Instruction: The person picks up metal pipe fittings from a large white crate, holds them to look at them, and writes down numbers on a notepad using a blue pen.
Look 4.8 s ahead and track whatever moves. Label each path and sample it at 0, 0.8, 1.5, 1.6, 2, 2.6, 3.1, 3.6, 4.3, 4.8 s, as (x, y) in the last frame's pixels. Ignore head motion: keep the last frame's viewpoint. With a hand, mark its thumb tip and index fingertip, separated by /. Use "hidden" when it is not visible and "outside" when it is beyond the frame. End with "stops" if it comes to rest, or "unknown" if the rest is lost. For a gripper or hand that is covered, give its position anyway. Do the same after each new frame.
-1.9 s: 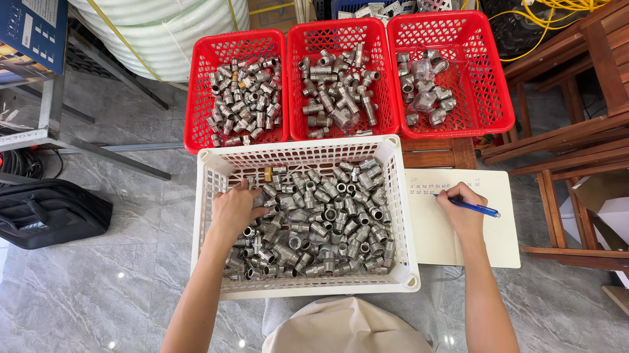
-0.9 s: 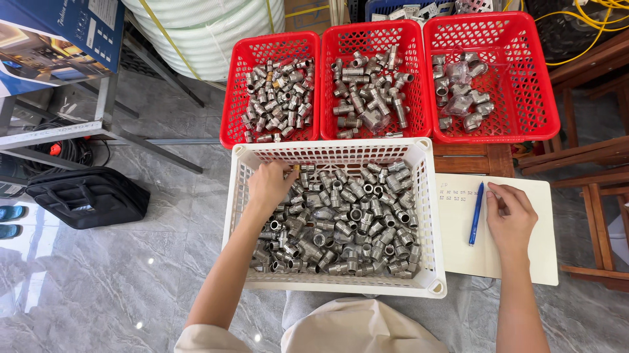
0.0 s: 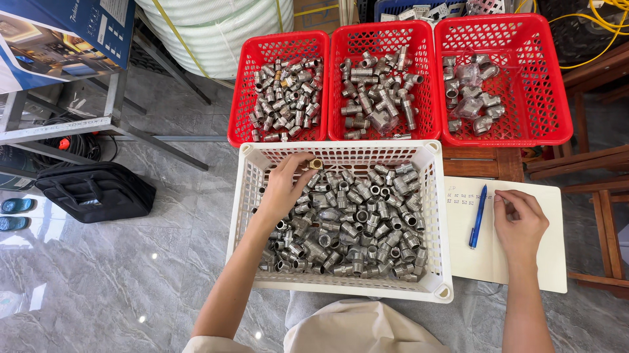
blue pen: (479, 216) (479, 216) (479, 216) (479, 216) (479, 216) (479, 216) (479, 216) (479, 216) (479, 216) (515, 192)
brass pipe fitting: (316, 164) (310, 161) (291, 150) (291, 149) (293, 149) (289, 145) (294, 149) (283, 102) (298, 106) (298, 106)
left hand: (314, 171)/(312, 158) (312, 167)/(309, 154) (282, 149)/(296, 151) (283, 148)/(298, 143) (282, 148)/(295, 145) (286, 153)/(283, 142) (286, 147)/(299, 141) (276, 102)/(282, 105) (295, 182)/(282, 174) (294, 191)/(289, 179)
right hand: (495, 195)/(494, 191) (494, 196)/(494, 192) (495, 195)/(494, 191) (494, 194)/(494, 191) (494, 194)/(494, 190) (494, 195)/(493, 191) (494, 196)/(493, 192) (496, 197)/(495, 193) (472, 203)/(487, 188) (511, 209)/(515, 191)

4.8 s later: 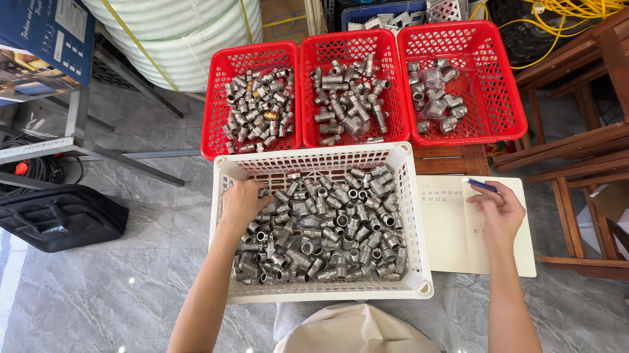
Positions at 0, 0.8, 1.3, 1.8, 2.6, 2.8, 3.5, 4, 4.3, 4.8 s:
blue pen: (482, 185) (489, 215) (495, 214) (466, 209) (439, 202) stops
small silver pipe fitting: (294, 176) (294, 176) (294, 176) (294, 176) (293, 177) (293, 171) (307, 185) (281, 163) (274, 152) hidden
left hand: (273, 200)/(267, 189) (273, 202)/(269, 189) (274, 201)/(270, 188) (280, 189)/(269, 185) (303, 175)/(283, 190) (302, 173)/(292, 179) (309, 192)/(304, 182) (277, 170)/(287, 155) (271, 159)/(274, 153) (226, 129)/(224, 139)
right hand: (480, 201)/(482, 184) (460, 200)/(464, 204) (464, 193)/(466, 195) (467, 198)/(455, 184) (464, 192)/(459, 183) (463, 193)/(460, 182) (459, 193)/(458, 188) stops

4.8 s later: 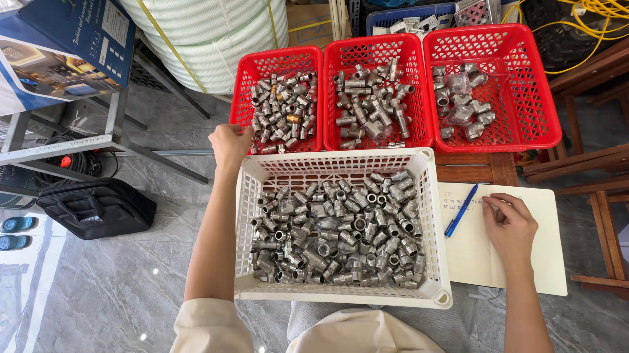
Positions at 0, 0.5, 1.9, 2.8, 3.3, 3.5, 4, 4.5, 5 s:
blue pen: (461, 211) (461, 211) (523, 211) (517, 221) (477, 214) (483, 219) (490, 224) stops
left hand: (249, 129)/(247, 139) (282, 168)/(282, 168) (304, 209)/(284, 190) (304, 209)/(284, 190) (304, 208)/(284, 190) (304, 207)/(284, 189) (345, 220)/(336, 197) (347, 201)/(345, 185) (346, 202)/(342, 181)
right hand: (483, 202)/(482, 197) (477, 203)/(481, 194) (487, 208)/(487, 207) (488, 211)/(492, 212) (490, 200)/(482, 192) (495, 201)/(478, 197) (497, 201)/(495, 191) stops

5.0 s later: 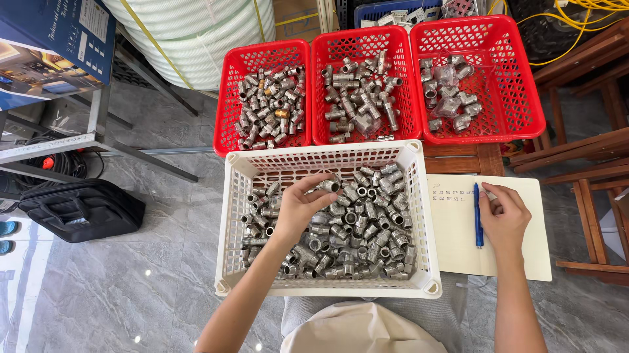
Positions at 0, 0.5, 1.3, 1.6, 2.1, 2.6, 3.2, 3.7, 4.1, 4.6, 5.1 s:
blue pen: (478, 215) (478, 215) (478, 215) (478, 215) (478, 215) (478, 215) (479, 218) (505, 206) (511, 214) (506, 214) (497, 212)
straight silver pipe coupling: (330, 185) (322, 182) (305, 172) (316, 175) (279, 150) hidden hidden hidden hidden hidden hidden
left hand: (335, 198)/(331, 177) (314, 178)/(333, 181) (297, 171)/(303, 175) (309, 180)/(312, 160) (277, 146)/(281, 142) (270, 110)/(272, 113) (296, 209)/(277, 185) (299, 211)/(283, 190) stops
right hand: (481, 192)/(480, 185) (480, 192)/(478, 187) (480, 192)/(478, 187) (479, 192)/(477, 188) (479, 192)/(477, 188) (479, 193)/(478, 189) (473, 200)/(473, 184) (484, 195)/(489, 198) (472, 197)/(477, 198) (473, 200)/(475, 202) (478, 191)/(480, 186)

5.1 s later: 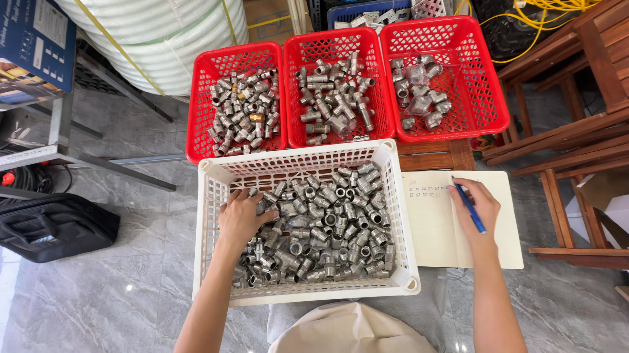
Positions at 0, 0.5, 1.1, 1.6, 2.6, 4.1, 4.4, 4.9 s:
blue pen: (469, 206) (454, 210) (435, 208) stops
silver tee pipe fitting: hidden hidden hidden (269, 232) (284, 171) (292, 173) (279, 177) (293, 166)
left hand: (279, 211)/(262, 196) (269, 216)/(256, 196) (277, 245)/(263, 236) (275, 240)/(264, 239) (283, 176)/(284, 164) (298, 185)/(292, 161) (273, 173)/(288, 158) (297, 159)/(292, 156)

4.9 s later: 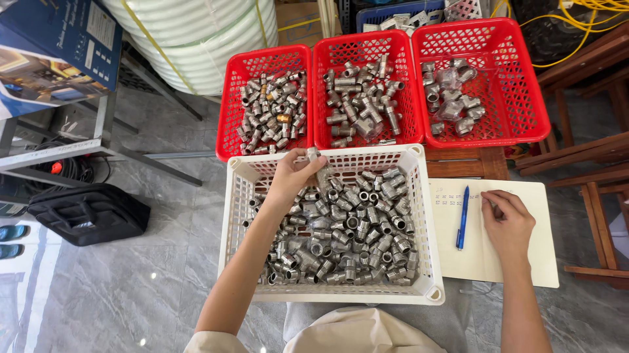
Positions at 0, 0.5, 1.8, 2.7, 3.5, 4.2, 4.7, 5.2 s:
blue pen: (463, 218) (463, 218) (519, 205) (541, 215) (523, 219) (485, 220) stops
silver tee pipe fitting: (318, 167) (353, 116) (366, 129) stops
left hand: (323, 160)/(318, 157) (355, 125)/(349, 108) (315, 219)/(301, 191) (315, 219)/(300, 192) (315, 218)/(300, 191) (331, 207)/(333, 194) (337, 202)/(347, 201) (337, 196)/(339, 182)
right hand: (483, 199)/(479, 193) (483, 200)/(480, 194) (510, 202)/(524, 195) (510, 203)/(514, 205) (505, 200)/(507, 192) (497, 200)/(492, 189) stops

